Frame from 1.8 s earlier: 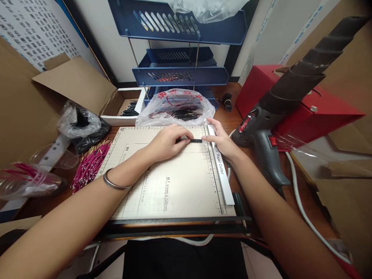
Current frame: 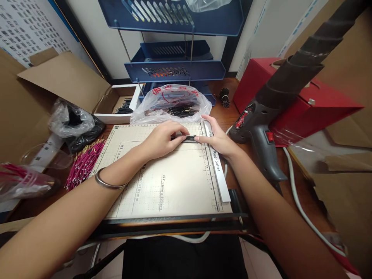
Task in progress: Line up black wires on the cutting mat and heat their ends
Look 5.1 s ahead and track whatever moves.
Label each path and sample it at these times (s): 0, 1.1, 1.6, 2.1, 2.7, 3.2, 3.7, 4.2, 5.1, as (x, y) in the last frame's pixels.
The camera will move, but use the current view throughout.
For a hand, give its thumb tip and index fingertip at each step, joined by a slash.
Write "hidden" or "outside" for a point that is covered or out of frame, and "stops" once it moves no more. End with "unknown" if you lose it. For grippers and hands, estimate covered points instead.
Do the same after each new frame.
left hand: (184, 137)/(187, 138) (184, 137)/(187, 137) (185, 138)/(188, 137) (186, 139)/(188, 136) (188, 141)/(188, 137) (187, 142)/(189, 138) (185, 138)/(188, 137) (185, 138)/(189, 137) (181, 145)/(181, 150)
right hand: (193, 139)/(199, 115) (198, 137)/(199, 115) (199, 138)/(199, 116) (200, 139)/(200, 117) (201, 138)/(200, 117) (200, 138)/(200, 117) (199, 138)/(199, 117) (196, 140)/(198, 116) (204, 120)/(200, 114)

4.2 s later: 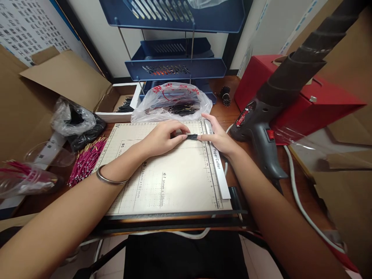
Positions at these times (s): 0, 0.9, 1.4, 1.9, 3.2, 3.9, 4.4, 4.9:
bundle of black wires: (190, 136) (192, 143) (123, 109) (121, 100) hidden hidden hidden hidden
bundle of black wires: hidden hidden hidden hidden hidden (185, 107) (191, 129) (186, 133)
left hand: (186, 136)/(189, 136) (182, 144)/(181, 148) (132, 117)/(120, 115) (126, 102)/(118, 103) (182, 115)/(186, 114) (181, 106)/(180, 110) (180, 127)/(179, 130) (180, 134)/(184, 132)
right hand: (197, 138)/(199, 115) (205, 118)/(200, 112) (205, 117)/(201, 114) (204, 119)/(202, 113) (205, 119)/(199, 108) (203, 118)/(199, 109) (207, 118)/(198, 112) (205, 128)/(199, 112)

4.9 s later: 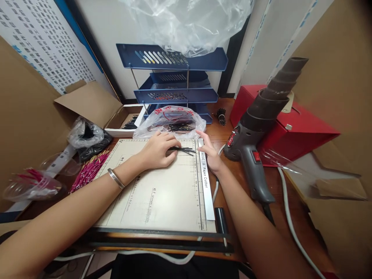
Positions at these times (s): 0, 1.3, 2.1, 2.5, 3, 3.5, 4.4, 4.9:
left hand: (175, 151)/(179, 149) (179, 150)/(181, 150) (179, 152)/(184, 152) (180, 154)/(185, 155) (181, 156)/(187, 155) stops

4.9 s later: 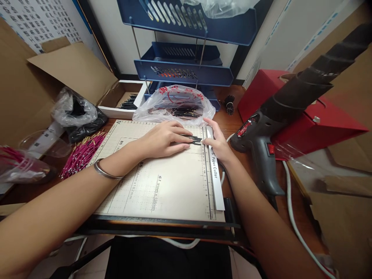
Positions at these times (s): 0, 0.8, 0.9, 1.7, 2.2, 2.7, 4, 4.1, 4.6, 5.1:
bundle of black wires: (193, 140) (193, 139) (193, 140) (191, 140) (187, 139) (187, 139) (183, 141) stops
left hand: (188, 146)/(194, 143) (189, 147)/(194, 143) (189, 147)/(195, 142) (189, 147)/(194, 146) (188, 146)/(187, 135) (183, 136)/(182, 139) (190, 135)/(192, 136) (189, 132)/(190, 137) (190, 131)/(187, 138) (189, 132)/(186, 139)
right hand: (203, 141)/(202, 119) (201, 141)/(202, 119) (201, 141)/(202, 118) (198, 138)/(201, 119) (197, 142)/(202, 118) (197, 137)/(200, 122) (197, 135)/(196, 136) (197, 135)/(195, 137) stops

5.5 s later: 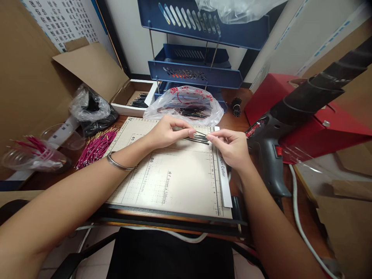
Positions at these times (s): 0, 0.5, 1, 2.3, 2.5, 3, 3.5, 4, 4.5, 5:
single black wire: hidden hidden hidden (203, 130) (204, 130) (203, 131) (203, 130) (202, 134) (200, 128) (191, 135)
left hand: (200, 132)/(195, 138) (192, 125)/(184, 136) (184, 130)/(184, 132) (202, 131)/(199, 133) (206, 130)/(199, 132) (201, 129)/(197, 132) (201, 130)/(198, 132) (202, 132)/(197, 134) (213, 130)/(197, 132) (218, 140)/(199, 150)
right hand: (207, 136)/(206, 138) (205, 139)/(203, 142) (203, 145)/(202, 145) (207, 134)/(203, 133) (207, 134)/(202, 133) (205, 135)/(202, 133) (207, 135)/(203, 133) (206, 136)/(202, 138) (206, 137)/(206, 142) (200, 143)/(203, 150)

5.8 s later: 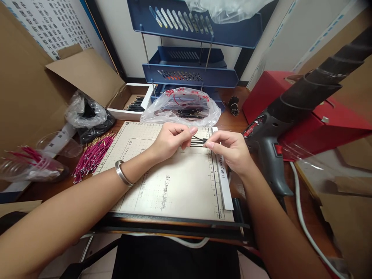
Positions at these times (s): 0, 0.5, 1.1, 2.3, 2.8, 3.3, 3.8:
single black wire: (197, 138) (196, 137) (195, 129) (195, 136) (195, 138) (195, 139) hidden
left hand: (206, 127)/(186, 149) (201, 125)/(179, 147) (186, 111)/(178, 136) (182, 137)/(182, 139) stops
right hand: (205, 144)/(206, 149) (204, 144)/(206, 149) (208, 136)/(206, 137) (207, 136)/(207, 136) (204, 139)/(205, 139) (201, 146)/(204, 139) (203, 142)/(204, 137)

